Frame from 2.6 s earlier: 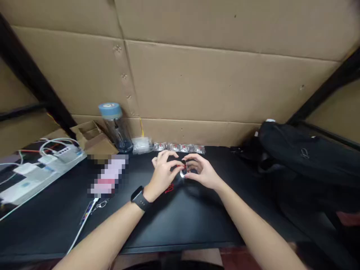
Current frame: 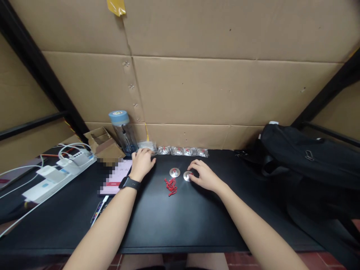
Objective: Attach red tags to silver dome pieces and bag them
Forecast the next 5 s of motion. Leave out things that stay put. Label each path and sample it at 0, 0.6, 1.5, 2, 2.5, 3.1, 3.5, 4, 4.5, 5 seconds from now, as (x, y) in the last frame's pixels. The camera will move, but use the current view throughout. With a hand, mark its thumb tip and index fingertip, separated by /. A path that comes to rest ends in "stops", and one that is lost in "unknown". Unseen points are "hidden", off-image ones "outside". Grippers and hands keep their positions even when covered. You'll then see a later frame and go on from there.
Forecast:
silver dome piece: (187, 176) (188, 177) (188, 176) (187, 175) (189, 174) (194, 160) (187, 162) (185, 167) (194, 161) (198, 168)
silver dome piece: (174, 173) (174, 173) (174, 173) (176, 173) (174, 170) (177, 161) (180, 162) (183, 167) (193, 161) (196, 168)
small clear plastic bag: hidden (148, 152) (179, 152) (181, 152) (181, 152) (181, 152) (181, 152) (181, 152) (180, 152) (185, 163)
small red tag: (190, 173) (191, 174) (192, 174) hidden hidden hidden hidden hidden (199, 161) (199, 166)
left hand: (156, 158)/(155, 155) (155, 159)/(157, 155) (168, 169)/(182, 161) (176, 170)/(176, 173) (174, 166)/(173, 169) (175, 160)/(175, 163) (179, 161)/(179, 164) (182, 165)/(182, 167) (178, 165)/(180, 157) (185, 177)/(187, 172)
right hand: (191, 176)/(188, 172) (192, 175)/(191, 171) (193, 178)/(191, 175) (191, 175)/(190, 178) (193, 171)/(193, 174) (197, 159)/(194, 161) (191, 163)/(189, 165) (187, 166)/(187, 159) (193, 162)/(194, 155) (194, 173)/(195, 167)

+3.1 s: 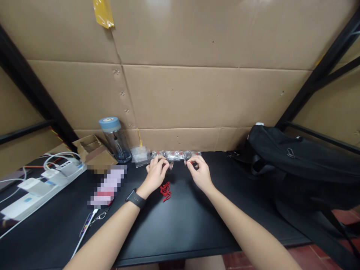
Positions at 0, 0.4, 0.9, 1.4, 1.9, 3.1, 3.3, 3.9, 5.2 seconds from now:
silver dome piece: (186, 163) (180, 165) (178, 171) (187, 164) (191, 171) (177, 170) (177, 168) (176, 168) (174, 170)
silver dome piece: (170, 165) (173, 165) (177, 171) (186, 164) (190, 171) (176, 170) (176, 168) (176, 168) (174, 170)
small clear plastic bag: (174, 156) (174, 156) (174, 156) (173, 156) (177, 167) (173, 168) (174, 171) (175, 174) (173, 169)
left hand: (168, 164)/(169, 167) (172, 164)/(173, 168) (175, 168)/(175, 170) (172, 169)/(173, 161) (178, 180)/(181, 175) (174, 184)/(181, 181) (174, 187)/(181, 185) (170, 178)/(173, 176) (173, 175)/(174, 169)
right hand: (189, 162)/(187, 164) (184, 166)/(182, 168) (180, 170)/(180, 163) (186, 165)/(187, 158) (187, 176)/(188, 170) (182, 172)/(182, 168) (181, 169)/(181, 166) (183, 175)/(182, 175) (181, 172)/(176, 170)

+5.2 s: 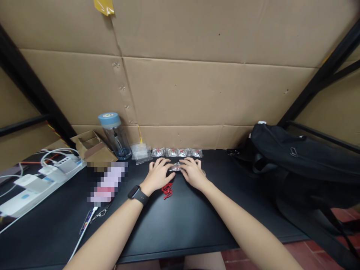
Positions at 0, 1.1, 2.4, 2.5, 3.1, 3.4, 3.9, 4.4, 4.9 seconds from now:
silver dome piece: (175, 167) (193, 151) hidden hidden hidden hidden hidden hidden hidden
silver dome piece: (175, 167) (193, 151) hidden hidden hidden hidden hidden hidden hidden
silver dome piece: hidden (201, 174) (196, 167) (195, 168) (181, 168) (179, 170) (179, 169) (181, 169) (183, 175)
small clear plastic bag: (175, 167) (193, 151) (191, 153) stops
small red tag: hidden hidden (172, 182) (173, 180) (178, 168) (178, 168) (178, 168) (181, 168) (187, 172)
left hand: (175, 173)/(175, 167) (168, 167)/(170, 168) (173, 180)/(172, 180) (173, 178)/(172, 179) (177, 169)/(178, 170) (177, 168)/(178, 169) (176, 168)/(178, 169) (178, 169)/(179, 169) (173, 182)/(174, 183)
right hand: (182, 170)/(178, 168) (193, 152)/(194, 149) (196, 173)/(193, 165) (195, 174)/(191, 165) (181, 176)/(182, 162) (179, 177)/(181, 163) (179, 177)/(181, 164) (183, 170)/(182, 173) (190, 171)/(190, 173)

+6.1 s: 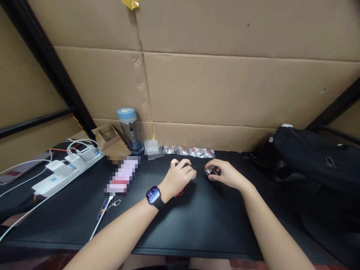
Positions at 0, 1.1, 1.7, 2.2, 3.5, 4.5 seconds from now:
silver dome piece: (209, 172) (196, 170) (196, 171) (199, 174) stops
left hand: (193, 173)/(194, 174) (194, 169)/(195, 168) (194, 171)/(195, 170) (195, 172)/(196, 171) (200, 181)/(199, 173) (200, 181)/(200, 168)
right hand: (210, 176)/(207, 169) (199, 177)/(199, 162) (199, 178)/(198, 165) (202, 178)/(196, 173) (202, 173)/(201, 173) (202, 175)/(202, 176)

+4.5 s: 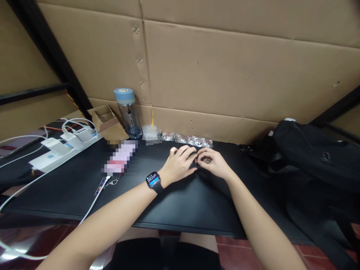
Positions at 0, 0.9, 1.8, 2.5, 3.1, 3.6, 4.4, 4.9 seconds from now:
silver dome piece: hidden hidden (186, 158) (185, 161) (188, 157) (187, 160) (188, 158) (196, 153)
silver dome piece: (196, 160) (192, 162) (194, 163) (192, 158) (191, 158) (188, 160) (189, 158) (197, 154)
small clear plastic bag: (153, 141) (153, 141) (153, 141) (153, 141) (153, 141) (153, 141) (154, 142) (168, 146)
small red tag: hidden hidden hidden hidden hidden hidden (185, 159) (193, 153)
small red tag: hidden (196, 160) (197, 161) (196, 158) (194, 160) (193, 161) (192, 159) (201, 154)
left hand: (196, 167)/(197, 156) (194, 167)/(194, 157) (184, 155)/(185, 155) (185, 157)/(184, 158) (187, 155)/(187, 158) (185, 158)/(185, 160) (179, 156)/(178, 154) (171, 161)/(172, 160)
right hand: (199, 162)/(198, 163) (201, 160)/(201, 161) (199, 162)/(198, 163) (199, 157)/(199, 157) (195, 157)/(193, 158) (191, 166)/(187, 155) (189, 164)/(189, 155) (198, 159)/(197, 150)

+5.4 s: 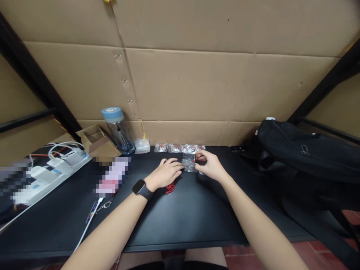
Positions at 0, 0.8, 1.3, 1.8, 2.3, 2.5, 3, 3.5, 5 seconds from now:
silver dome piece: (196, 160) (192, 168) (191, 169) (188, 168) (183, 167) (183, 166) (181, 162) (182, 161) (184, 164)
silver dome piece: (197, 160) (193, 168) (192, 169) (189, 168) (184, 167) (184, 166) (182, 162) (182, 161) (184, 164)
small clear plastic bag: (189, 164) (182, 159) (182, 161) (178, 161) (177, 163) (177, 163) (180, 166) (184, 167) (184, 164)
small red tag: (200, 159) (197, 170) (194, 169) (192, 167) hidden hidden hidden hidden hidden
left hand: (181, 172)/(186, 169) (182, 175)/(186, 168) (183, 176)/(183, 169) (181, 176)/(184, 171) (183, 179)/(185, 174) (183, 179)/(185, 174) (184, 182)/(184, 179) (184, 180)/(184, 178) (180, 169)/(185, 163)
right hand: (197, 165)/(194, 156) (194, 172)/(190, 167) (191, 172)/(189, 169) (187, 170)/(187, 167) (189, 168)/(186, 166) (187, 166)/(186, 162) (186, 163)/(186, 160) (199, 168)/(189, 166) (190, 162)/(187, 160)

